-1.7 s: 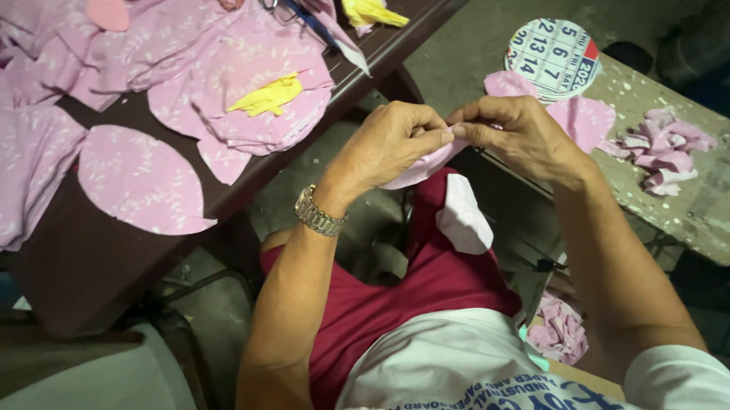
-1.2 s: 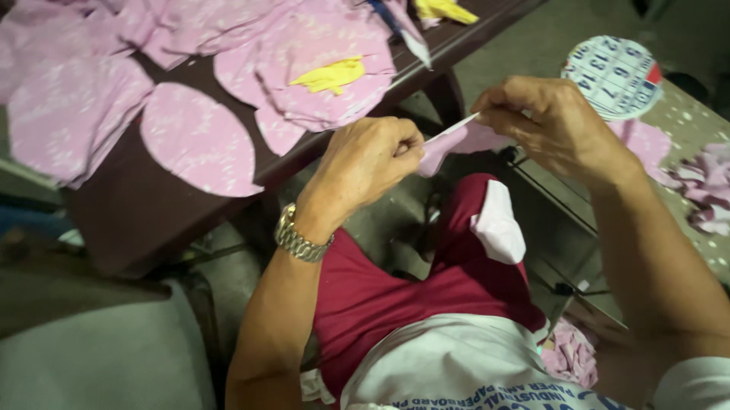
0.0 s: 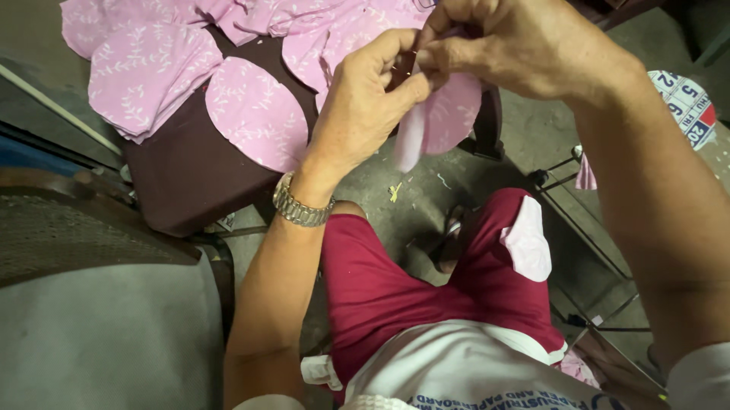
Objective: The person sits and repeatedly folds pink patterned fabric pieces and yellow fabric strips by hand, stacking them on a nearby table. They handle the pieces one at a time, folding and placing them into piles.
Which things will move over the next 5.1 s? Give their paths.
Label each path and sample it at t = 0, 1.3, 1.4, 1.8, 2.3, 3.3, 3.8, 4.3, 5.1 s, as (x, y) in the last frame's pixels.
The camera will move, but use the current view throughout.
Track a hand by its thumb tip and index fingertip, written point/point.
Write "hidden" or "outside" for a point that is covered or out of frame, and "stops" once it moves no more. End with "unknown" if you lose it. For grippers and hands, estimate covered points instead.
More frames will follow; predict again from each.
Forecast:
pink patterned fabric circle: (428, 114) (404, 65) (404, 65) (394, 70) (394, 69) (379, 63) (380, 61) (378, 57) (407, 60)
left hand: (430, 77)/(437, 44) (347, 46)/(346, 49) (351, 47)/(349, 49) (353, 42)/(347, 40) (355, 43)/(348, 41) (420, 84)/(363, 25) (422, 84)/(364, 28) (416, 73)/(359, 18) (457, 164)/(451, 151)
right hand: (426, 60)/(424, 57) (452, 12)/(461, 16) (454, 17)/(457, 23) (434, 30)/(436, 34) (437, 36)/(443, 36) (382, 66)/(388, 19) (384, 62)/(388, 23) (394, 52)/(397, 5) (521, 130)/(518, 118)

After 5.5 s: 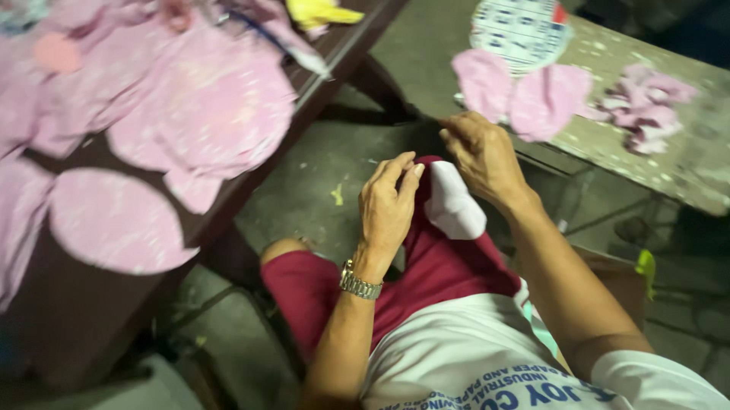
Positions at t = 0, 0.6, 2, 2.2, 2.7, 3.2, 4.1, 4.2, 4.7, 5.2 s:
calendar paper circle with 5, 6, 7: (521, 31) (521, 31) (528, 13) (539, 10) (499, 64) (491, 74) (459, 112) (459, 113) (464, 119) (437, 137)
yellow multicolored paper circle: hidden hidden (493, 42) (493, 42) (408, 148) hidden hidden hidden hidden hidden
calendar paper circle with 3, 4, 5: hidden hidden hidden hidden hidden hidden (493, 70) (491, 66) (482, 82) (493, 81)
calendar paper circle with 8, 9, 15: hidden hidden hidden hidden hidden hidden (512, 22) (512, 22) (541, 50) (506, 55)
white paper circle: hidden hidden hidden hidden (505, 11) (505, 11) (514, 125) (506, 127) stops
left hand: (416, 167)/(410, 154) (449, 160)/(445, 151) (444, 158)/(440, 150) (448, 155)/(443, 148) (469, 133)/(465, 132) (441, 138)/(434, 135) (442, 116)/(444, 122) (440, 113)/(444, 119) (444, 112)/(447, 118) (415, 122)/(417, 133)
right hand: (445, 134)/(444, 123) (538, 52)/(533, 45) outside outside (539, 39)/(539, 45) (531, 44)/(531, 48) (511, 58)/(499, 63) (522, 54)/(501, 61) (505, 70)/(510, 65) (521, 68)/(522, 71)

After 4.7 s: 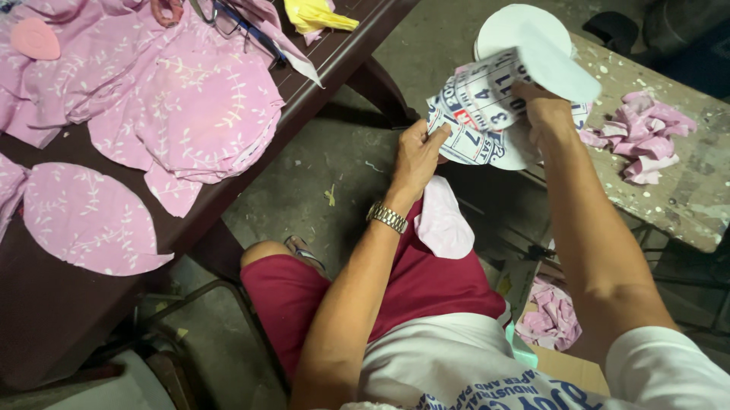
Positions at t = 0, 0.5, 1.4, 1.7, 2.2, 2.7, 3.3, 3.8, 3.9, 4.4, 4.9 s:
calendar paper circle with 5, 6, 7: (468, 134) (437, 155) (196, 106) (207, 101) stops
calendar paper circle with 3, 4, 5: (490, 96) (502, 95) (509, 100) (508, 100) (506, 97) (491, 85) (500, 120) stops
calendar paper circle with 8, 9, 15: (553, 68) (518, 69) (523, 76) (522, 74) (522, 64) (529, 73) (545, 89) hidden hidden hidden hidden
white paper circle: (519, 34) (519, 34) (519, 34) (519, 34) (519, 34) (519, 34) (519, 34) (519, 34) (519, 34) (519, 34) (504, 39)
left hand: (448, 127)/(450, 133) (416, 139)/(417, 149) (137, 91)/(123, 78) (151, 98)/(115, 94) (344, 100)/(336, 93) (479, 117)/(457, 135) (465, 115)/(456, 120) (476, 129)/(459, 105) (476, 128)/(461, 104) (476, 127)/(466, 109) (476, 127)/(470, 117)
right hand: (515, 85)/(520, 80) (532, 83)/(533, 86) (534, 84)/(535, 87) (535, 81)/(537, 87) (538, 89)/(542, 95) (523, 88)/(520, 87) (531, 108)/(544, 99) (533, 57)/(561, 45) (532, 59)/(556, 51) (529, 60)/(542, 58) (497, 59)/(517, 23)

